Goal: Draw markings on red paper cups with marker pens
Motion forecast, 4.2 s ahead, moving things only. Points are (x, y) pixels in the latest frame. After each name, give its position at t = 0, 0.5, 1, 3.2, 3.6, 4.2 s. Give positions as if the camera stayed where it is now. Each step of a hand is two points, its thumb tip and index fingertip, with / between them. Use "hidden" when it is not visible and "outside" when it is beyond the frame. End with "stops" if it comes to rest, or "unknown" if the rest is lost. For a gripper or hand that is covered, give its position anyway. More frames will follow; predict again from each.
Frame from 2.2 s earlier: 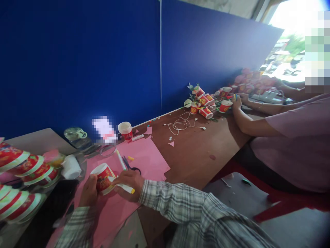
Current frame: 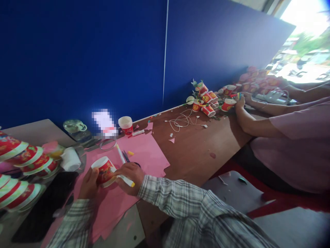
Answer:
white marker with yellow end: (124, 179) (123, 182) (124, 183) (124, 185) (123, 174) (126, 165)
right hand: (118, 180)/(113, 175) (118, 183)/(111, 178) (116, 185)/(112, 180) (116, 188)/(111, 187) (119, 178)/(115, 169) (122, 171)/(118, 161)

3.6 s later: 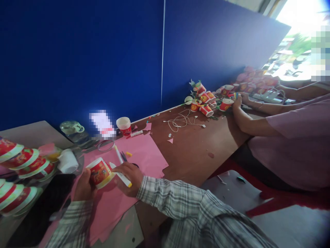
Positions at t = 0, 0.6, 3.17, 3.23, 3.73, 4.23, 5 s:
red paper cup: (100, 173) (98, 172) (99, 171) (98, 171) (93, 171) (93, 176) (93, 176)
white marker with yellow end: (121, 176) (124, 167) (128, 153) (129, 154) (125, 161) (126, 165) (113, 173)
yellow marker cap: (128, 154) (128, 154) hidden hidden hidden (91, 178) (93, 172)
left hand: (87, 167)/(98, 164) (83, 167)/(97, 161) (102, 177)/(110, 169) unknown
right hand: (117, 179)/(113, 170) (120, 173)/(116, 163) (129, 161)/(123, 153) (129, 160)/(124, 152) (116, 171)/(117, 157) (121, 168)/(115, 160) (117, 175)/(111, 172)

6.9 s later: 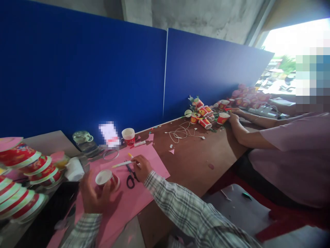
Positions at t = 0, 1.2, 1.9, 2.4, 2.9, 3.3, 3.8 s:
red paper cup: (107, 180) (108, 182) (108, 178) (114, 212) (110, 184) (113, 181) (114, 182)
white marker with green end: (123, 164) (132, 164) (137, 151) (139, 154) (136, 155) (134, 160) (132, 171)
left hand: (109, 183)/(94, 170) (113, 188)/(100, 173) (99, 179)/(93, 169) (109, 199)/(123, 185) (95, 178)/(108, 171) (102, 178)/(109, 172) (105, 178)/(110, 170)
right hand: (135, 164)/(131, 161) (139, 154)/(139, 159) (142, 153)/(141, 153) (144, 150)/(144, 155) (141, 153)/(139, 153) (138, 157)/(134, 157) (127, 172)/(129, 172)

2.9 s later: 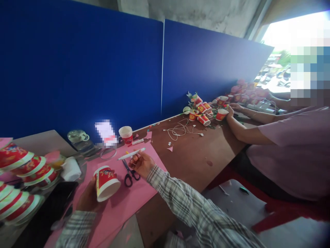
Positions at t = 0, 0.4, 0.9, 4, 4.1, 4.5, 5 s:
white marker with green end: (132, 154) (130, 159) (128, 171) (127, 177) (127, 177) (125, 183) (124, 185)
left hand: (92, 177)/(106, 170) (98, 177)/(106, 171) (102, 177)/(107, 169) unknown
right hand: (139, 151)/(136, 152) (135, 155)/(131, 156) (124, 171)/(126, 171) (120, 180)/(120, 180) (120, 181)/(120, 182) (118, 188)/(117, 188) (118, 189)/(114, 189)

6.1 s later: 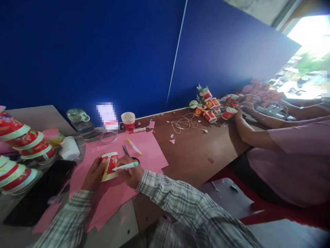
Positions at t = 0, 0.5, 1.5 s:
right hand: (117, 169)/(115, 169) (118, 169)/(116, 168) (119, 165)/(118, 162)

